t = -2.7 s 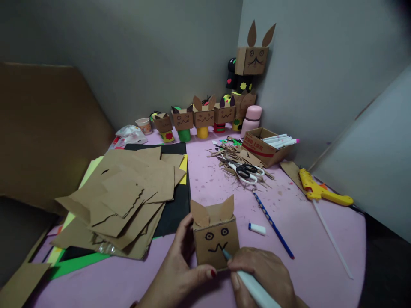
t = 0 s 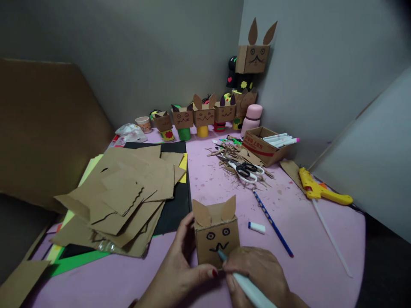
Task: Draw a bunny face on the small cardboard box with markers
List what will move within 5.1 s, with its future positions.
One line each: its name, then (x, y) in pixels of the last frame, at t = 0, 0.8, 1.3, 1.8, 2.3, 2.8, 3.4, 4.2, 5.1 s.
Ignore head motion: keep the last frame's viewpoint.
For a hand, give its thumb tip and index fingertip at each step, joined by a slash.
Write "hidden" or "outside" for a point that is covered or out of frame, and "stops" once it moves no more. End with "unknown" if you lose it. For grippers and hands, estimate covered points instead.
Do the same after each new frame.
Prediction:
right hand: (235, 267)/(225, 277) (236, 266)/(227, 276) (239, 263)/(228, 272) stops

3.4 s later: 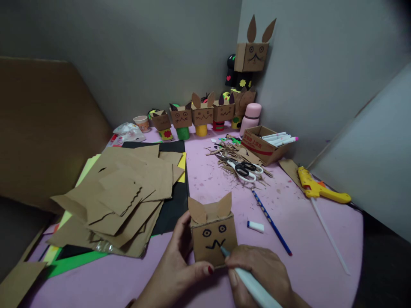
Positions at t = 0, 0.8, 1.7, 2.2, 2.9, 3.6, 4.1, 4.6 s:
right hand: (239, 264)/(227, 272) (235, 263)/(224, 269) (238, 262)/(227, 270) (239, 263)/(227, 272) (240, 266)/(228, 273) (242, 260)/(230, 269) (244, 258)/(233, 265) (243, 262)/(232, 270)

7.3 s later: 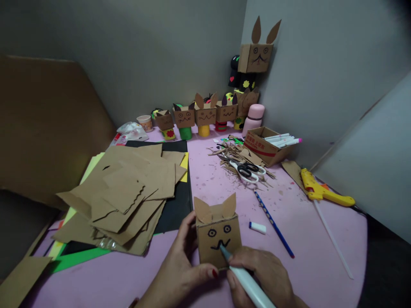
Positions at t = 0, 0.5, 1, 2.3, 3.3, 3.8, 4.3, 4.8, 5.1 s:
small cardboard bunny box: (218, 237) (218, 237) (219, 237) (218, 237) (213, 231) stops
left hand: (214, 271)/(198, 206) (214, 271)/(199, 208) (213, 272)/(200, 210) (214, 272)/(200, 208) (208, 261)/(194, 204) (208, 261)/(193, 203) (210, 261)/(195, 204) (214, 261)/(198, 207) (214, 261)/(198, 206)
right hand: (239, 263)/(231, 272) (236, 266)/(229, 277) (234, 267)/(227, 278) (231, 272)/(227, 282) (239, 274)/(234, 281) (244, 266)/(237, 276) (242, 264)/(234, 272) (240, 264)/(233, 270) (239, 263)/(232, 269)

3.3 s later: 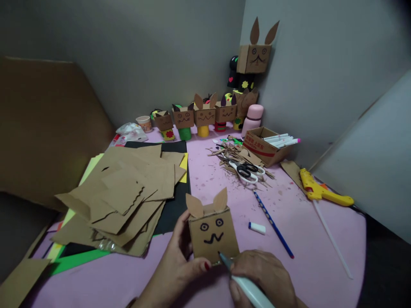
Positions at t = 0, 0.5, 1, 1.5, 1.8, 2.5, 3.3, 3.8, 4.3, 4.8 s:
white marker with gray tip: (247, 286) (250, 282) (249, 281) (248, 280) (248, 280) (254, 278) (256, 277) (254, 278) (252, 280) (250, 283)
left hand: (208, 262)/(193, 205) (208, 262)/(192, 204) (210, 262)/(194, 205) (213, 262)/(198, 207) (213, 261)/(197, 206) (213, 264)/(197, 206) (215, 261)/(198, 207) (214, 262)/(198, 207) (214, 263)/(197, 208) (215, 270)/(198, 208)
right hand: (238, 275)/(233, 282) (243, 267)/(236, 276) (241, 265)/(233, 273) (240, 265)/(232, 271) (239, 263)/(231, 270) (244, 262)/(236, 265) (245, 262)/(237, 262) (243, 264)/(235, 265) (243, 261)/(234, 270) (243, 264)/(234, 274)

